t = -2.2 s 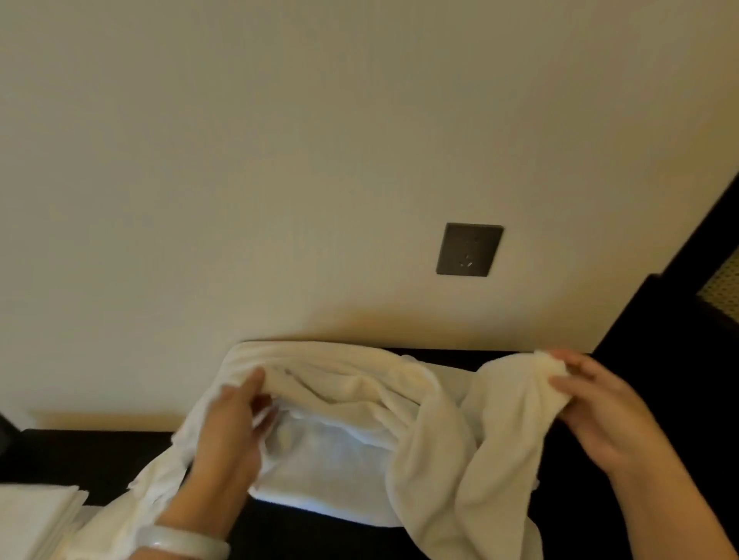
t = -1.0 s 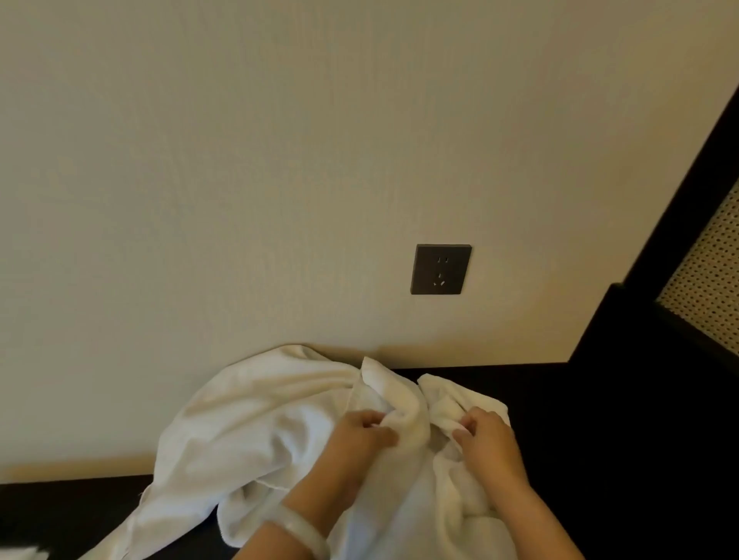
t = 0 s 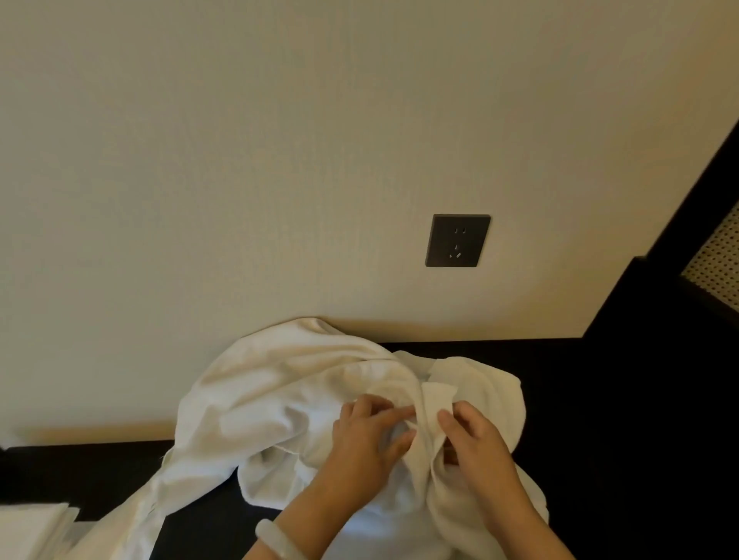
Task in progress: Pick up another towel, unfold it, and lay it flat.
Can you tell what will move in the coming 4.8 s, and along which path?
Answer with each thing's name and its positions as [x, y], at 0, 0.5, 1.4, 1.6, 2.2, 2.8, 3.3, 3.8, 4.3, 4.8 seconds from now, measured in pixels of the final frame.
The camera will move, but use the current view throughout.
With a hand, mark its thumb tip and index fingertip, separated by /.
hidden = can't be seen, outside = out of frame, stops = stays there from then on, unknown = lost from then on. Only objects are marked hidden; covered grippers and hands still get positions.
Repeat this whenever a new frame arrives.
large white towel: [341, 427] [352, 415] [331, 416] [321, 420] [274, 456] [428, 319] [440, 226] [456, 242] [634, 178] outside
left hand: [427, 434]/[422, 405] [453, 424]/[443, 385] [459, 372]/[452, 359] [433, 350]/[442, 358] [410, 451]/[422, 443] [429, 290]/[454, 285] [575, 237]/[523, 252] [542, 308]/[525, 319] [460, 52]/[474, 52] outside
right hand: [437, 411]/[434, 427] [489, 371]/[463, 352] [441, 368]/[438, 377] [448, 363]/[449, 381] [401, 470]/[394, 437] [622, 71]/[641, 72] outside outside outside outside

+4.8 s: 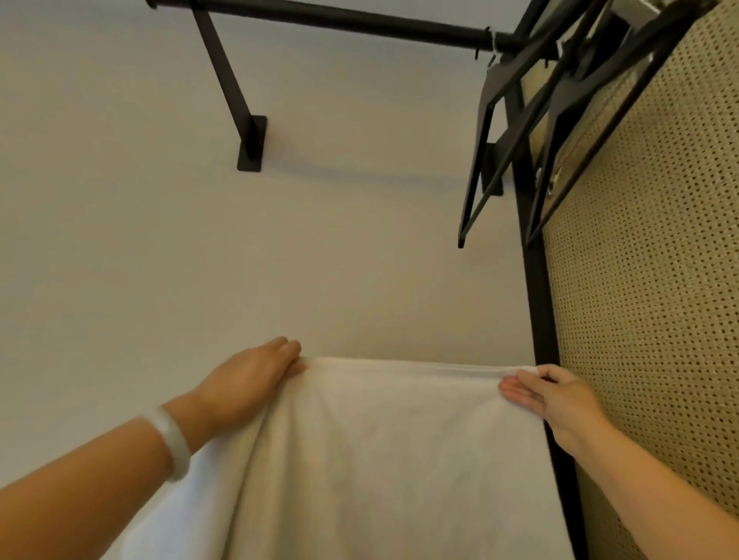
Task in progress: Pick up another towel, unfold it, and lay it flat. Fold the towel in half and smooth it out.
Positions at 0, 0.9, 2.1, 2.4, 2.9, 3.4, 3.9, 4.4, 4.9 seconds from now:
large white towel: [369, 468] outside [350, 481] [342, 458] [335, 483] [361, 421] [367, 437] outside outside
left hand: [299, 354]/[284, 372] outside [297, 366]/[272, 380] [299, 329]/[262, 334] [284, 356]/[256, 358] [287, 295]/[269, 302] [281, 298]/[286, 292] outside unknown
right hand: [517, 377]/[514, 379] [488, 518]/[491, 520] [501, 388]/[502, 390] [501, 343]/[503, 349] [490, 365]/[501, 363] [507, 300]/[509, 303] [511, 323]/[510, 323] outside unknown

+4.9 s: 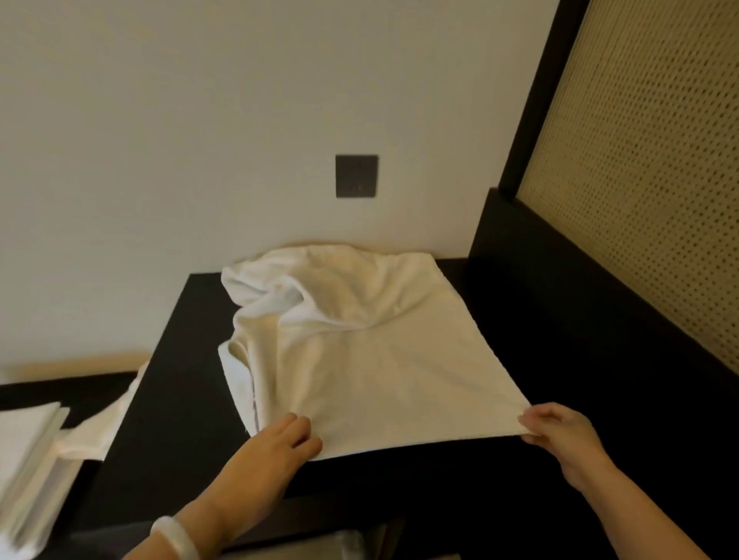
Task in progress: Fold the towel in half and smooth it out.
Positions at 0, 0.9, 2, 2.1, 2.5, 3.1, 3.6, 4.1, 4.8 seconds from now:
large white towel: [364, 352] [355, 357] [366, 356] [365, 354] [332, 359] [317, 362] [323, 365] [318, 366] [327, 370]
left hand: [295, 486]/[313, 472] [344, 465]/[344, 466] [197, 418]/[170, 390] [206, 401]/[191, 382] [93, 476]/[91, 475] [83, 557]/[92, 522] [124, 420]/[118, 441] [241, 415]/[238, 402] [243, 383]/[241, 355]
right hand: [521, 421]/[523, 419] [468, 456]/[463, 453] [335, 398]/[349, 381] [327, 402]/[344, 376] [335, 397]/[341, 371] [315, 408]/[325, 371] stops

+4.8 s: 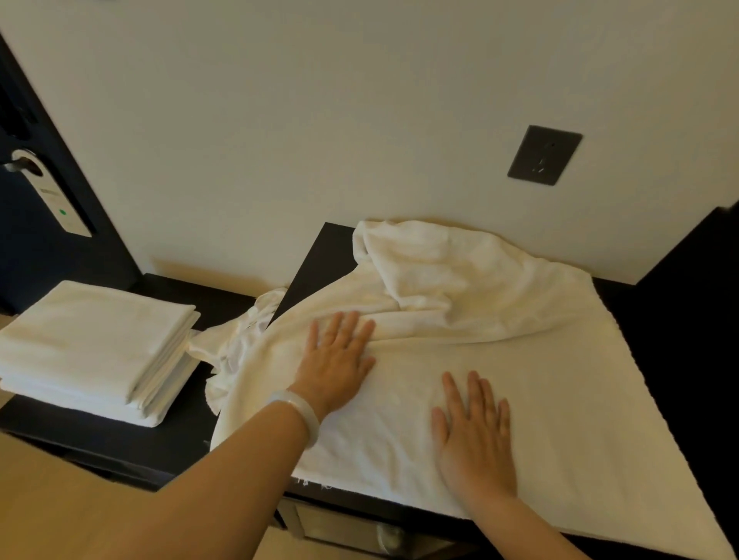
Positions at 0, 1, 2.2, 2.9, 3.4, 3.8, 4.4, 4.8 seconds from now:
large white towel: [462, 369] [452, 345] [431, 336] [432, 351] [444, 358] stops
left hand: [374, 353]/[370, 321] [349, 347]/[346, 334] [286, 284]/[275, 308] [354, 336]/[348, 308] [372, 351]/[364, 326] [365, 355]/[364, 323] [514, 409]/[523, 386] [521, 404]/[530, 370]
right hand: [440, 410]/[451, 371] [452, 364]/[456, 350] [450, 361]/[452, 336] [453, 368]/[459, 340] [475, 379]/[475, 359] [482, 383]/[490, 350] [609, 416]/[594, 394] [649, 422]/[649, 425]

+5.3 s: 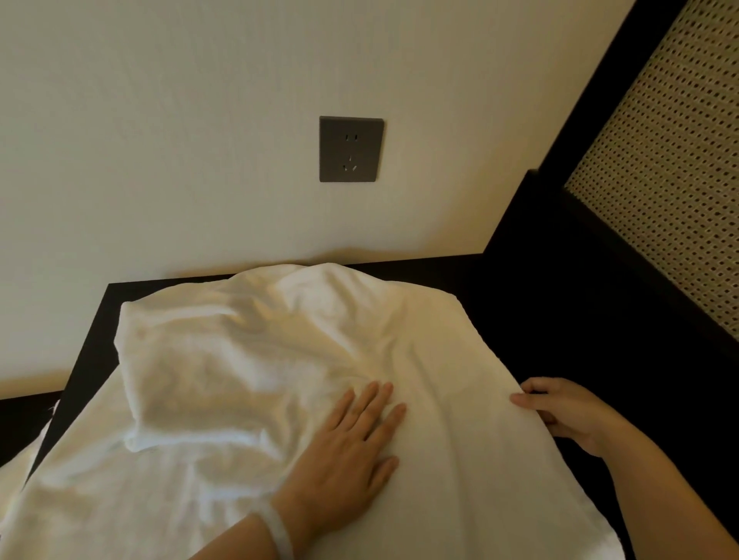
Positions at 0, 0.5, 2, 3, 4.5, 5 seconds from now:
large white towel: [300, 421] [301, 423] [304, 436] [255, 414] [230, 376] [241, 375]
left hand: [393, 456]/[399, 405] [373, 449]/[371, 408] [229, 456]/[233, 408] [105, 393]/[106, 404] [24, 243]/outside [84, 270]/[82, 267]
right hand: [507, 398]/[509, 404] [528, 387]/[518, 388] [363, 425]/[377, 384] [252, 325]/[251, 315] [281, 228]/[288, 231] [301, 253]/[299, 249]

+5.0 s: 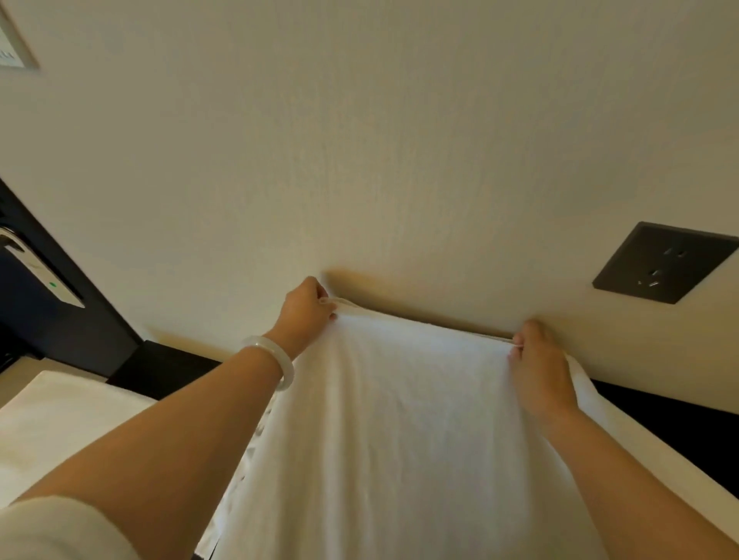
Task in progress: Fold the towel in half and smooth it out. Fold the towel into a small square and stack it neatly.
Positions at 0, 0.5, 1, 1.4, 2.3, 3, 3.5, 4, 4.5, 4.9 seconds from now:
large white towel: [427, 468] [443, 475] [466, 538] outside [456, 528] outside [492, 542] [505, 491] [510, 498] [495, 501]
left hand: [325, 305]/[324, 303] [358, 423]/[359, 387] [345, 464]/[338, 403] [384, 525]/[384, 472] [548, 438]/[548, 394] [567, 542]/[575, 515] [602, 463]/[607, 416] [525, 418]/[533, 403] [549, 384]/[542, 379] [526, 381]/[528, 385]
right hand: [523, 349]/[521, 343] [434, 420]/[445, 383] [531, 457]/[553, 426] [533, 548]/[539, 498] [650, 504]/[649, 474] outside/[614, 519] [725, 464]/outside [699, 438]/[723, 441] [702, 433]/[716, 431] [688, 420]/[686, 421]

